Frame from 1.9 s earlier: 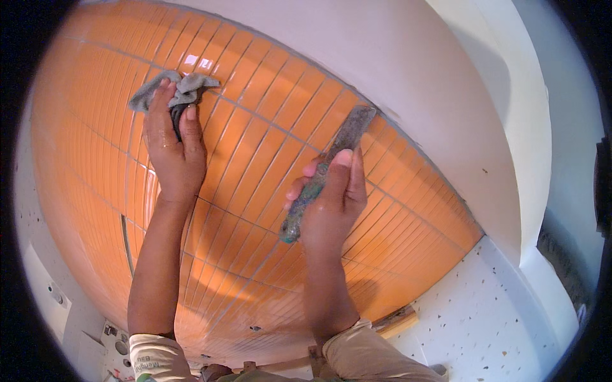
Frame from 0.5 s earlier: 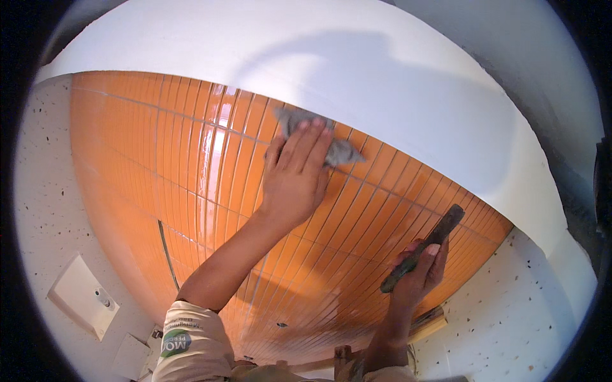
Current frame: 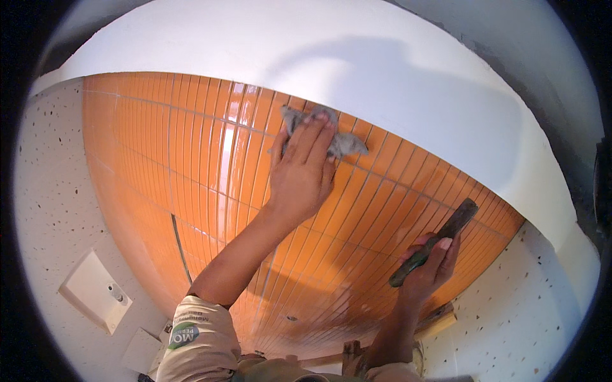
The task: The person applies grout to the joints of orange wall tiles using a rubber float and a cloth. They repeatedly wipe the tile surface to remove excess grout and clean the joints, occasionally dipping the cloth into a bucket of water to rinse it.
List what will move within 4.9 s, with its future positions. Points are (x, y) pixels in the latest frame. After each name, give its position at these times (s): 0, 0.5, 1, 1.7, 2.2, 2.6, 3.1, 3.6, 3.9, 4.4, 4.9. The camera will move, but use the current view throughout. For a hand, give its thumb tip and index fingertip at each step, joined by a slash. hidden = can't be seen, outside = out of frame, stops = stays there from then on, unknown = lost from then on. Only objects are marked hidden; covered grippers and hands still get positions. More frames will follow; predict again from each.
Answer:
gray cloth: (322, 132) (322, 131) (266, 286) (182, 222) (151, 225) (137, 181) (122, 136) (128, 100) (154, 74) (182, 71) (282, 113)
green-handled scraper: (435, 243) (452, 254) (452, 262) (424, 247) hidden hidden hidden hidden hidden hidden (443, 236)
left hand: (328, 158)/(329, 124) (331, 158)/(329, 126) (275, 295)/(268, 279) (192, 225)/(179, 220) (154, 226)/(154, 227) (139, 185)/(135, 182) (124, 142)/(122, 139) (132, 99)/(129, 99) (162, 80)/(158, 73) (185, 83)/(180, 62) (285, 143)/(294, 111)
right hand: (448, 241)/(453, 224) (471, 249)/(467, 237) (474, 253)/(460, 251) (432, 239)/(428, 227) (413, 235)/(425, 214) (410, 228)/(421, 208) (418, 230)/(428, 212) (424, 245)/(431, 228) (431, 252)/(437, 236) (439, 257)/(445, 241) (445, 251)/(450, 235)

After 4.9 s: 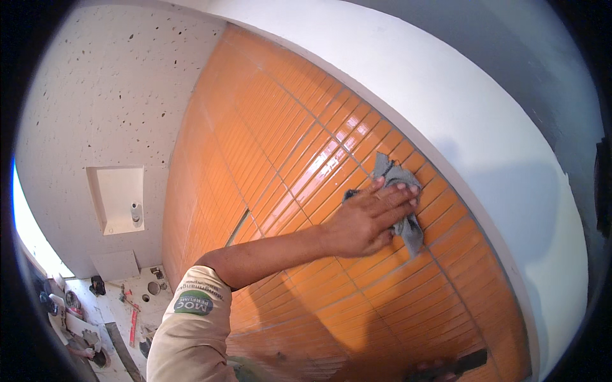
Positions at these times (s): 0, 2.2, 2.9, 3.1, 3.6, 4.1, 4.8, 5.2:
gray cloth: (400, 199) (322, 278) (321, 271) (319, 270) (333, 267) (329, 268) (323, 267) (322, 267)
green-handled scraper: (449, 368) (369, 208) (366, 186) (366, 185) (371, 187) (368, 185) (358, 190) (358, 177)
left hand: (386, 226)/(411, 205) (344, 308)/(350, 294) (341, 305)/(349, 294) stops
right hand: (442, 381)/(455, 369) (376, 202)/(361, 201) (377, 171)/(362, 170) (374, 169)/(364, 162) (376, 177)/(373, 163) (376, 173)/(364, 166) (360, 178)/(348, 180) (370, 161)/(350, 170)

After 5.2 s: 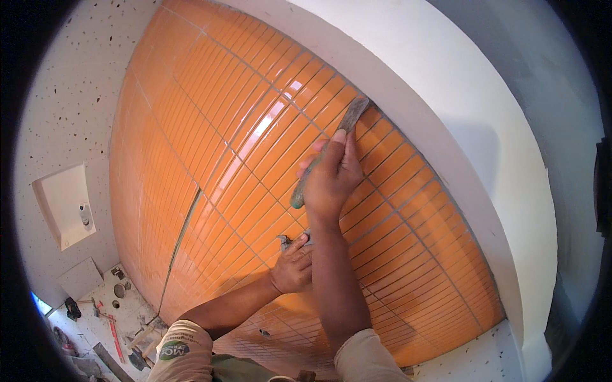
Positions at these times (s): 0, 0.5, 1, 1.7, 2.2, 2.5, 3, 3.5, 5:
gray cloth: (292, 241) (302, 244) (314, 248) (313, 245) (312, 242) (311, 243) (325, 218) (396, 252) (400, 370)
green-handled scraper: (330, 151) (309, 162) (380, 206) (363, 198) (378, 203) (370, 197) (400, 240) (425, 289) outside
left hand: (319, 271)/(324, 259) (319, 273)/(325, 259) (325, 277)/(331, 255) (322, 275)/(328, 255) (320, 275)/(328, 255) (319, 275)/(326, 255) (324, 236)/(334, 208) (381, 281)/(406, 265) (391, 368)/(402, 366)
right hand: (343, 134)/(320, 143) (316, 150)/(306, 152) (396, 197)/(373, 200) (374, 192)/(356, 197) (390, 193)/(368, 199) (379, 192)/(360, 196) (391, 257)/(408, 231) (446, 279)/(439, 264) outside

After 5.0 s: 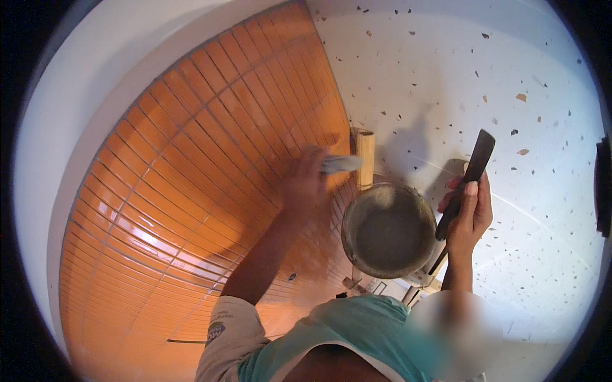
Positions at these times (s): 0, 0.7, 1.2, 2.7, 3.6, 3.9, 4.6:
gray cloth: (337, 164) (379, 212) (399, 236) (328, 86) (309, 134) (297, 171) hidden
green-handled scraper: (466, 184) (484, 224) (487, 227) (486, 226) (482, 215) (478, 207) (462, 232)
left hand: (330, 177)/(333, 160) (390, 240)/(395, 234) (404, 240)/(402, 232) (350, 90)/(337, 72) (312, 139)/(313, 121) (297, 187)/(302, 170) unknown
right hand: (474, 182)/(473, 160) (492, 222)/(492, 206) (497, 227)/(497, 213) (495, 225)/(491, 213) (493, 216)/(488, 204) (489, 205)/(481, 194) (491, 235)/(461, 191)

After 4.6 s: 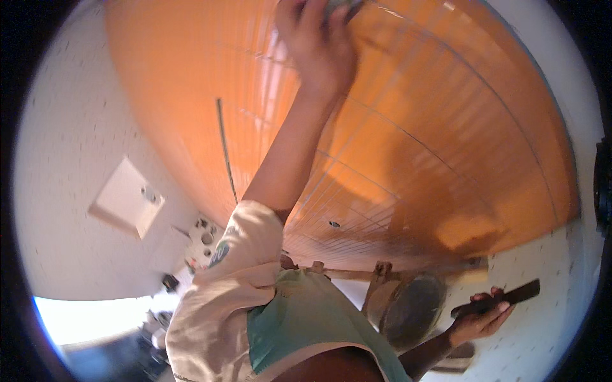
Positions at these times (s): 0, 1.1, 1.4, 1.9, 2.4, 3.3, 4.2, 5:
gray cloth: (339, 8) (253, 182) (245, 169) (274, 186) (264, 151) (197, 52) outside outside
green-handled scraper: (495, 300) (491, 157) (477, 157) (492, 146) (465, 118) hidden hidden hidden
left hand: (347, 25)/(340, 3) (256, 177)/(253, 180) (254, 172)/(250, 175) (285, 187)/(277, 184) (270, 153)/(265, 148) (204, 53)/(200, 52) outside outside
right hand: (508, 304)/(508, 291) (500, 151)/(488, 146) (495, 145)/(477, 141) (502, 140)/(487, 138) (475, 108)/(462, 110) (511, 114)/(498, 108) (511, 172)/(536, 153) (510, 162)/(519, 149)

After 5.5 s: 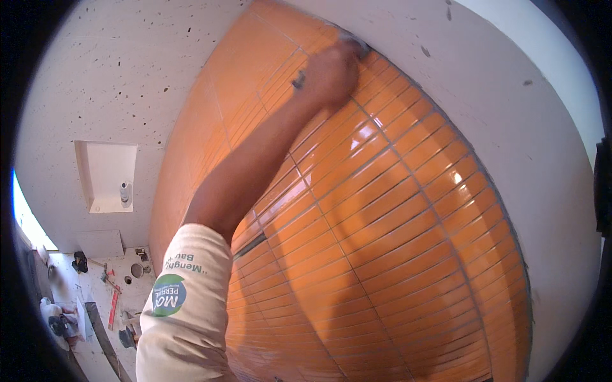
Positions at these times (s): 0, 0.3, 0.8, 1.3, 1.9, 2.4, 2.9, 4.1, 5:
gray cloth: (349, 46) (345, 47) (396, 99) (276, 118) (252, 153) (392, 200) (293, 360) (431, 370) (432, 372)
green-handled scraper: hidden hidden outside outside outside outside outside (308, 190) (324, 87)
left hand: (352, 59)/(354, 52) (346, 63)/(344, 55) (384, 114)/(394, 99) (281, 128)/(283, 115) (253, 165)/(252, 153) (376, 226)/(383, 209) (296, 379)/(300, 362) (319, 213)/(306, 213) (327, 95)/(315, 99)
right hand: outside outside outside outside outside outside/(468, 380) outside (442, 378)/(447, 364) (452, 380)/(452, 362)

